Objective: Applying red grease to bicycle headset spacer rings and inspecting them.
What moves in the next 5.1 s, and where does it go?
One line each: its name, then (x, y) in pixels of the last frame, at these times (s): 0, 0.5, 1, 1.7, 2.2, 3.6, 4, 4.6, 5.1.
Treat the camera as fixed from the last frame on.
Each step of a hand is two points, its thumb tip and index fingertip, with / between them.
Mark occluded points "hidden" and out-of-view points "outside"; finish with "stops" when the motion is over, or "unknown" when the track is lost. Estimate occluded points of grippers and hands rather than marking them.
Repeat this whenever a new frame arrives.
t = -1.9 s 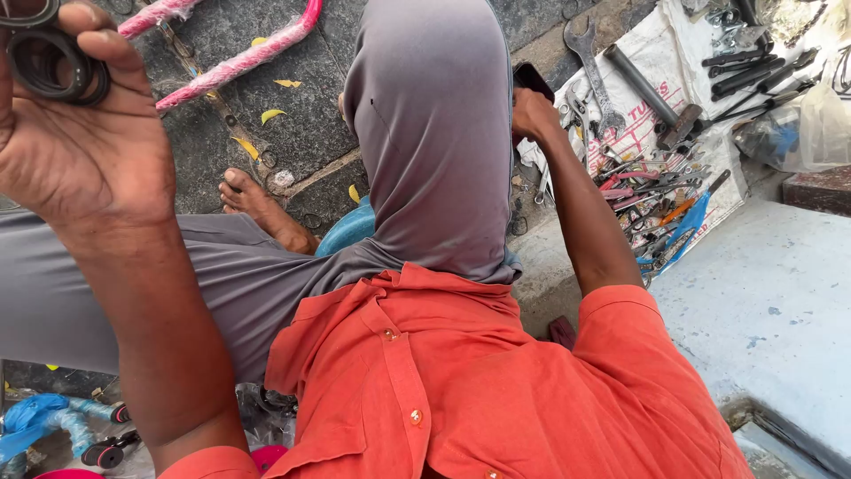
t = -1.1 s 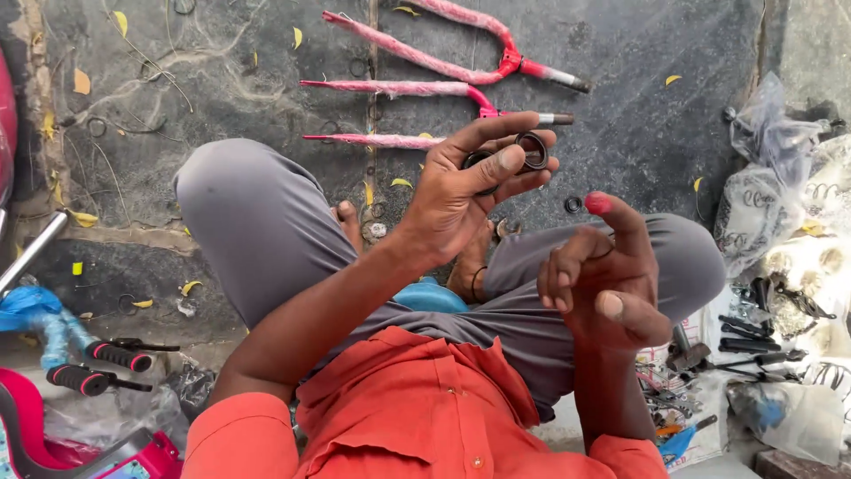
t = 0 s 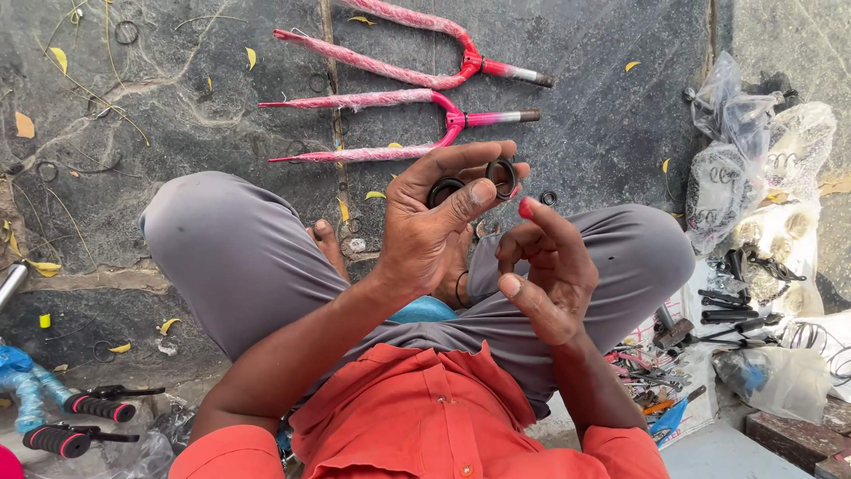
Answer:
left hand: (479, 190)/(485, 159) (473, 181)/(485, 163) (475, 185)/(486, 156) (482, 193)/(486, 165) (489, 197)/(489, 165) (494, 201)/(494, 154) (489, 197)/(493, 161) (496, 201)/(499, 166) (490, 194)/(494, 168)
right hand: (502, 281)/(526, 205) (553, 290)/(533, 183) (527, 288)/(519, 190) (501, 285)/(520, 200) (492, 278)/(521, 201) (509, 281)/(533, 184) (493, 278)/(525, 191) (501, 270)/(534, 183) (496, 272)/(530, 198)

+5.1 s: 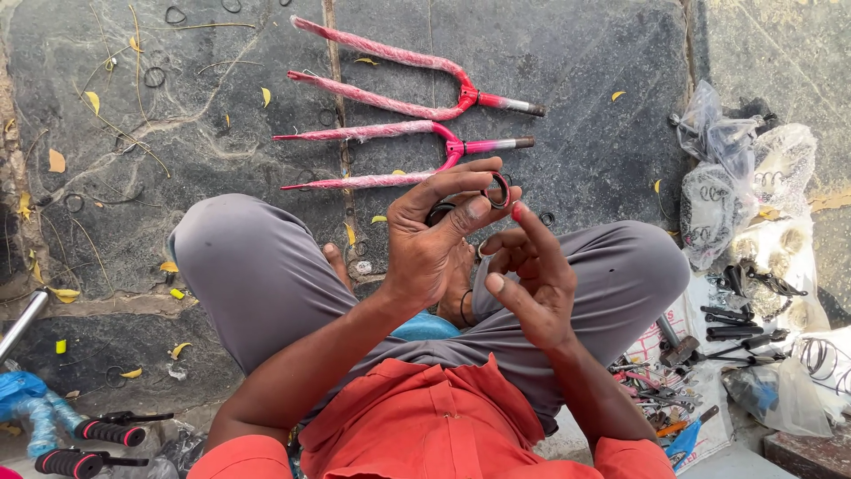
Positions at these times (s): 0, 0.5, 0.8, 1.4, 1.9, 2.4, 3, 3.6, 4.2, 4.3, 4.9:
black headset ring: (496, 190) (493, 191) (490, 187) (490, 189) (494, 191) (518, 212) (542, 224) hidden hidden hidden (524, 216)
black headset ring: hidden hidden hidden hidden hidden hidden hidden (492, 160) (486, 169) (488, 173) (489, 185)
bunch of black headset rings: (440, 214) (441, 213) (440, 211) (439, 213) (444, 212) (414, 187) (386, 163) (478, 191) (458, 191) (450, 194) (442, 203)
left hand: (479, 204)/(481, 180) (482, 207)/(484, 174) (479, 203)/(483, 178) (478, 206)/(482, 178) (485, 206)/(486, 159) (506, 208)/(519, 170) (382, 137)/(387, 124) (476, 152)/(487, 142) (473, 181)/(476, 144) (480, 189)/(482, 146) (473, 192)/(477, 171)
right hand: (490, 280)/(517, 208) (478, 275)/(514, 202) (483, 281)/(512, 202) (482, 282)/(516, 194) (513, 264)/(575, 201) (532, 234)/(607, 147) (549, 227)/(579, 201) unknown

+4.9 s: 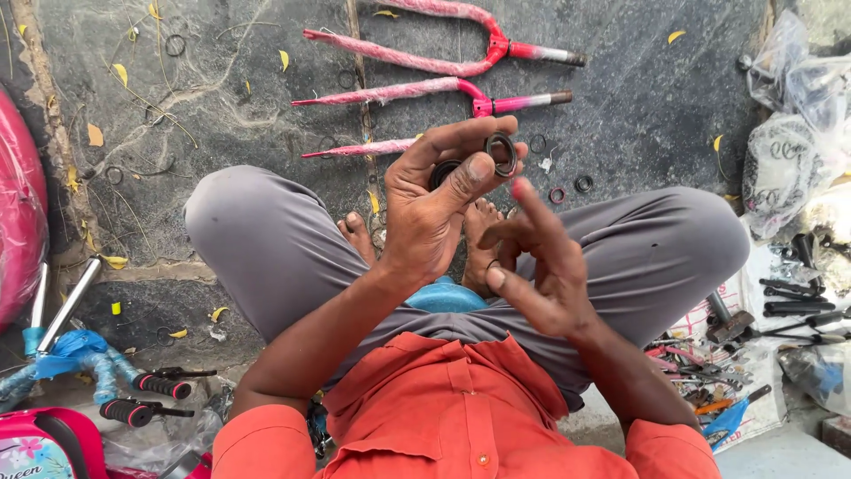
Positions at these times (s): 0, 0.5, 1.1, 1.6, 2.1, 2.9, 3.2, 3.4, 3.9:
black headset ring: (500, 154) (515, 155) (506, 157) (506, 201) stops
bunch of black headset rings: (447, 176) (456, 186) (470, 207) (457, 225) stops
left hand: (482, 163)/(487, 139) (502, 177)/(500, 140) (475, 154)/(498, 128) (488, 219)/(492, 187) (500, 227)/(497, 195) (500, 223)/(494, 191) (502, 218)/(501, 200) (496, 215)/(496, 197) (501, 224)/(497, 198)
right hand: (491, 271)/(530, 175) (507, 254)/(553, 162) (556, 273)/(618, 183) (504, 286)/(537, 196) (512, 277)/(550, 196) (500, 282)/(533, 203) (503, 285)/(540, 200) (494, 289)/(533, 214) (507, 266)/(547, 203)

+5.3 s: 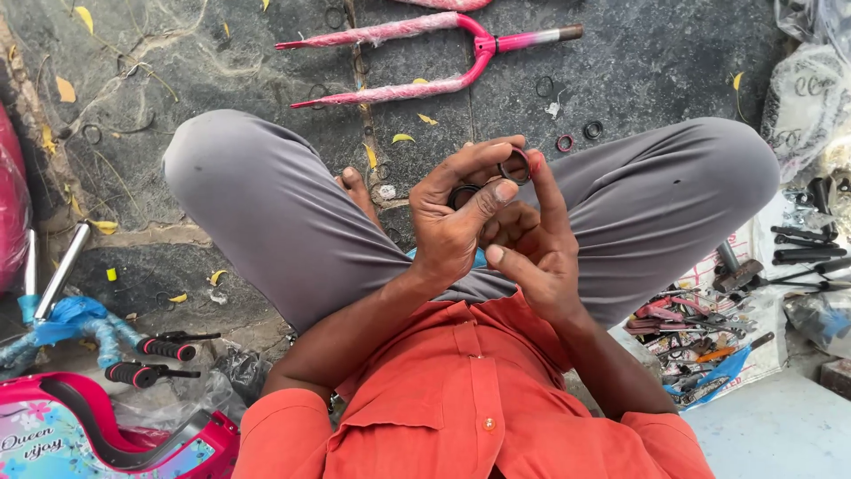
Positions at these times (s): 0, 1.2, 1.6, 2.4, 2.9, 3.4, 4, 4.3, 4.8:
black headset ring: (515, 164) (489, 151) (395, 101) (404, 91) (447, 115) (455, 123) (525, 201) (517, 196) (513, 188)
bunch of black headset rings: (464, 197) hidden (409, 149) (410, 143) (442, 159) (445, 167) (473, 212) (462, 210) (459, 207)
left hand: (505, 190)/(500, 159) (482, 173)/(470, 130) (426, 119)/(431, 90) (388, 114)/(384, 86) (424, 129)/(426, 106) (434, 142)/(432, 115) (502, 209)/(514, 175) (496, 210)/(506, 182) (497, 207)/(504, 178)
right hand: (494, 255)/(534, 159) (770, 251)/(827, 233) (654, 226)/(649, 211) (651, 239)/(649, 214) (622, 239)/(624, 216) (629, 218)/(618, 203) (579, 297)/(573, 218) (538, 281)/(547, 196) (529, 271)/(532, 204)

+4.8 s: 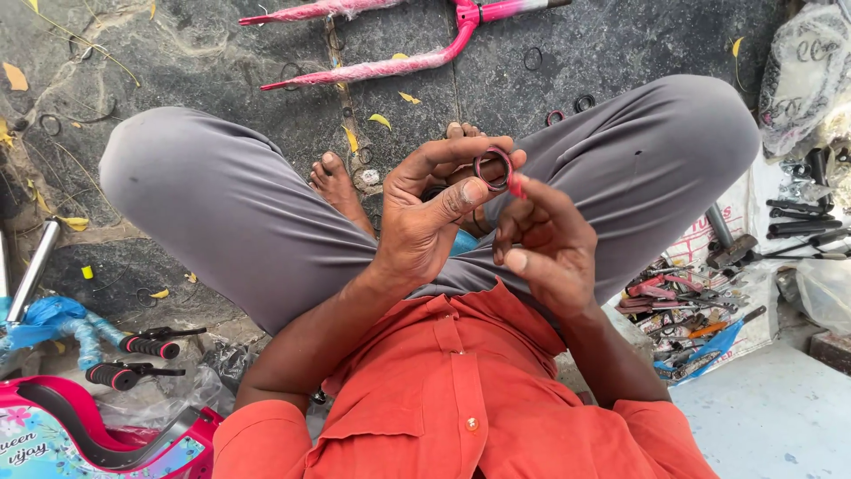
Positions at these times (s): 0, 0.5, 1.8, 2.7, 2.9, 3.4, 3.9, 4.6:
black headset ring: (493, 169) (499, 165) (500, 161) (598, 173) (593, 147) (590, 131) hidden hidden
black headset ring: hidden hidden hidden hidden (401, 119) (396, 93) (500, 97) (495, 148)
bunch of black headset rings: (435, 193) (442, 190) (449, 187) (491, 191) (394, 128) (401, 143) hidden hidden
left hand: (476, 191)/(483, 158) (481, 189)/(482, 155) (485, 184)/(487, 153) (498, 159)/(511, 98) (384, 88)/(400, 73) (384, 98)/(394, 100) (478, 122)/(477, 50) (460, 157)/(478, 125)
right hand: (516, 258)/(519, 185) (505, 251)/(528, 169) (497, 254)/(521, 179) (580, 201)/(680, 96) (808, 94)/(829, 101) (595, 141)/(623, 97) (724, 251)/(793, 139) (489, 268)/(512, 153)

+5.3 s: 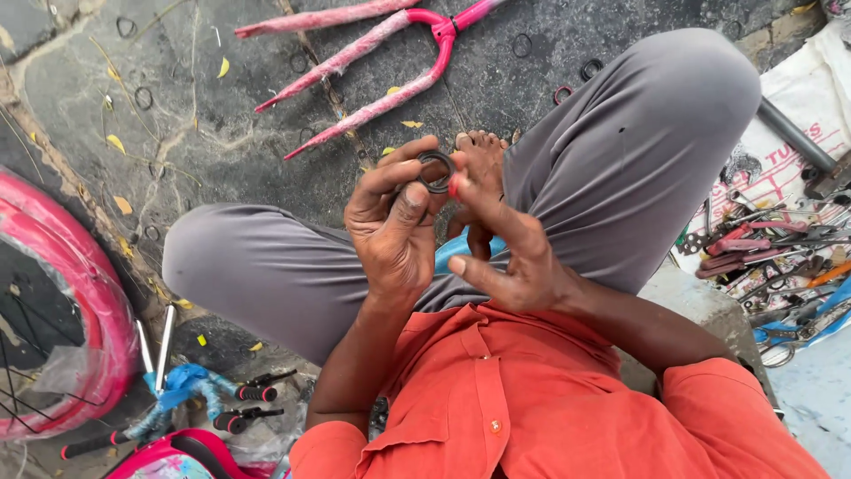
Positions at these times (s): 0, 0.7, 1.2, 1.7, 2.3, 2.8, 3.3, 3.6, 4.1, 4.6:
black headset ring: (433, 172) (434, 164) (448, 166) (447, 176) (453, 176) stops
left hand: (420, 194)/(418, 174) (421, 185)/(413, 158) (432, 193)/(423, 159) (443, 202)/(425, 166) (456, 201)/(439, 168) (448, 201)/(425, 161) (448, 202)/(435, 166) (446, 199)/(434, 166) (447, 196)/(441, 169) (443, 200)/(431, 162)
right hand: (460, 260)/(467, 171) (463, 261)/(464, 174) (466, 251)/(483, 158) (462, 247)/(483, 171) (460, 252)/(490, 171) (463, 263)/(482, 178) (477, 240)/(498, 170) (472, 263)/(486, 178) (467, 252)/(490, 160) (494, 246)/(494, 159)

